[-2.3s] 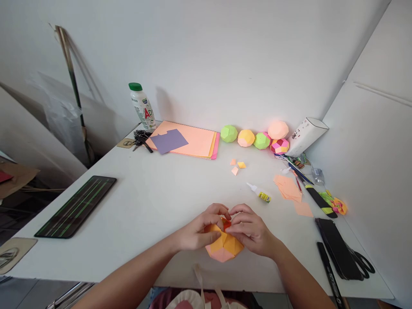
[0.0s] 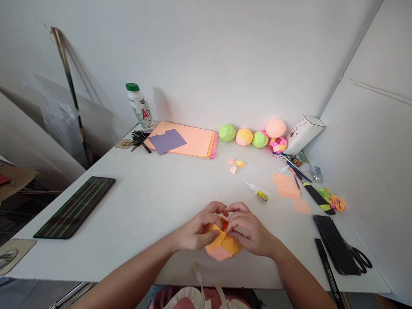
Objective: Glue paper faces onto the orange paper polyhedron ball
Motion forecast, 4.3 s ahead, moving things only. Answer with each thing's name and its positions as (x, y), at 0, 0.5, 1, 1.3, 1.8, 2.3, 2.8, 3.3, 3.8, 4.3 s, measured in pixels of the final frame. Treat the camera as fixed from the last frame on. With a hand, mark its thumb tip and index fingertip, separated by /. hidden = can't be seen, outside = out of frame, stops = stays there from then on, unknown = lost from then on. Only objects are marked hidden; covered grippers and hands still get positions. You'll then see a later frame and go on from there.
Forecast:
orange paper polyhedron ball: (223, 239) (222, 239) (223, 239) (222, 238) (222, 238) (221, 239) (222, 236) (222, 236) (226, 212) (226, 209)
left hand: (220, 235)/(219, 237) (218, 234)/(217, 237) (218, 234)/(221, 236) (220, 234)/(221, 236) (218, 233)/(219, 236) (220, 224)/(217, 234) (220, 221)/(227, 228) (220, 222)/(223, 232) (229, 230)/(218, 192) (227, 223)/(222, 194)
right hand: (231, 231)/(229, 237) (232, 234)/(230, 238) (233, 231)/(233, 237) (233, 233)/(233, 237) (229, 231)/(228, 235) (229, 231)/(231, 237) (225, 225)/(228, 237) (222, 227)/(226, 238) (233, 210)/(231, 220) (228, 213)/(231, 223)

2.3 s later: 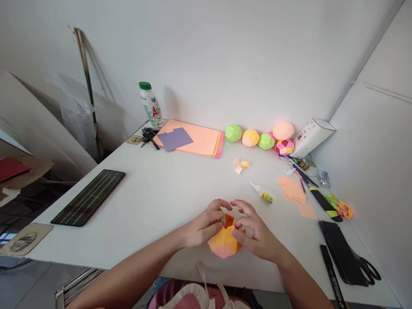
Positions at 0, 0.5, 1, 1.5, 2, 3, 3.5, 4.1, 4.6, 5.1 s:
orange paper polyhedron ball: (225, 238) (225, 235) (225, 235) (231, 212) (231, 209) (232, 211) (232, 212) (231, 210) (228, 207) (226, 206)
left hand: (225, 222)/(221, 233) (225, 220)/(232, 227) (225, 221)/(227, 231) (233, 229)/(223, 191) (231, 223)/(227, 193) (228, 224)/(230, 195) (228, 226)/(230, 196) (226, 224)/(228, 193) (213, 211)/(223, 188) (211, 197)/(218, 188)
right hand: (233, 230)/(235, 236) (229, 224)/(232, 236) (227, 226)/(230, 238) (238, 210)/(235, 220) (232, 212)/(235, 223) (227, 223)/(230, 226) (230, 219)/(233, 225) (241, 209)/(232, 218) (244, 202)/(237, 196) (248, 198)/(244, 206)

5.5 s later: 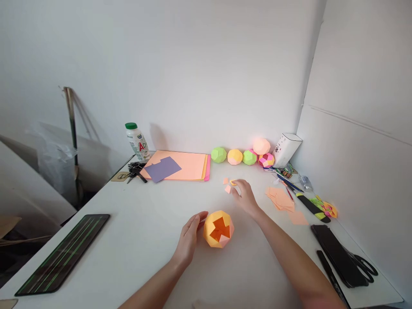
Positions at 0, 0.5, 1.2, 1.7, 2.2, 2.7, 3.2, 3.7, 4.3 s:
orange paper polyhedron ball: (218, 229) (218, 229) (218, 229) (218, 229) (219, 229) (219, 233) (218, 234) (214, 237) (219, 247)
left hand: (198, 214)/(207, 213) (198, 213)/(207, 215) (196, 212)/(204, 211) (206, 218)/(207, 208) (209, 248)/(220, 240) (212, 247)/(216, 241) (216, 248)/(219, 250) (209, 227)/(208, 237) (215, 232)/(219, 238)
right hand: (232, 187)/(230, 185) (218, 188)/(219, 183) (242, 211)/(233, 212) (246, 217)/(236, 219) (224, 247)/(222, 242) (225, 247)/(228, 251) (226, 242)/(225, 245) (241, 214)/(240, 219) (252, 210)/(254, 200)

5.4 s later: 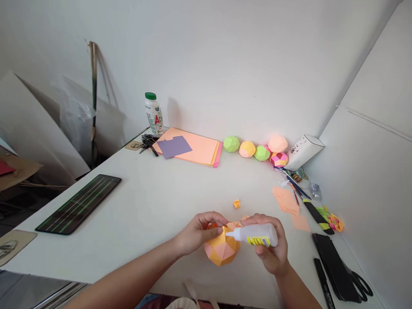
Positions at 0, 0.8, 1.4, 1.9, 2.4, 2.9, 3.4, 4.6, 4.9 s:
small glue bottle with yellow label: (255, 234) (259, 241) (259, 247) (257, 244) (257, 239) (256, 237) (256, 238) (265, 203) (265, 203)
left hand: (224, 229)/(226, 227) (225, 229)/(227, 225) (225, 229)/(228, 223) (225, 229)/(228, 221) (224, 228)/(228, 217) (224, 229)/(228, 216) (224, 229)/(228, 217) (221, 233)/(229, 221) (220, 233)/(229, 222)
right hand: (260, 249)/(259, 225) (254, 258)/(259, 232) (252, 263)/(258, 237) (251, 262)/(258, 236) (253, 255)/(258, 230) (255, 255)/(258, 229) (256, 254)/(258, 228) (243, 215)/(242, 214) (231, 240)/(226, 237)

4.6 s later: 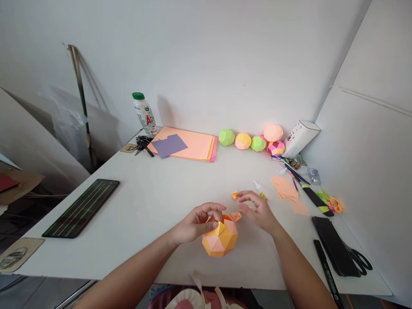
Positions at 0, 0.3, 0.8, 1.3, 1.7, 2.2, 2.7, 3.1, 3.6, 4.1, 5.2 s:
left hand: (218, 223)/(226, 211) (218, 223)/(226, 212) (219, 230)/(227, 218) (220, 232)/(228, 222) (222, 233)/(230, 222) (222, 231)/(230, 222) (223, 232)/(230, 222) (223, 233)/(230, 223) (224, 237)/(234, 227) (224, 239)/(235, 228) (221, 241)/(235, 231)
right hand: (241, 205)/(240, 204) (229, 230)/(225, 227) (228, 236)/(233, 235) (229, 239)/(232, 236) (230, 240)/(228, 235) (232, 238)/(230, 238) (234, 237)/(231, 239) (234, 238)/(232, 242) (233, 240)/(233, 245) (232, 243)/(233, 247) (229, 255)/(223, 248)

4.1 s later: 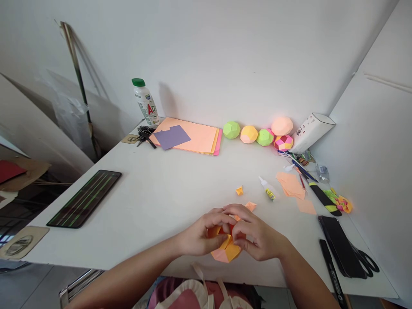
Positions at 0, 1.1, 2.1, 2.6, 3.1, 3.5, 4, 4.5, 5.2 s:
left hand: (228, 237)/(240, 227) (225, 239)/(241, 231) (223, 241)/(238, 238) (224, 240)/(237, 240) (226, 239)/(237, 237) (225, 234)/(240, 233) (226, 233)/(241, 234) (227, 234)/(243, 230) (225, 227)/(239, 222)
right hand: (236, 241)/(237, 246) (233, 253)/(227, 245) (233, 251)/(232, 249) (233, 249)/(230, 249) (232, 250)/(230, 249) (232, 243)/(234, 248) (230, 242)/(227, 239) (229, 240)/(224, 237) (227, 236)/(222, 233)

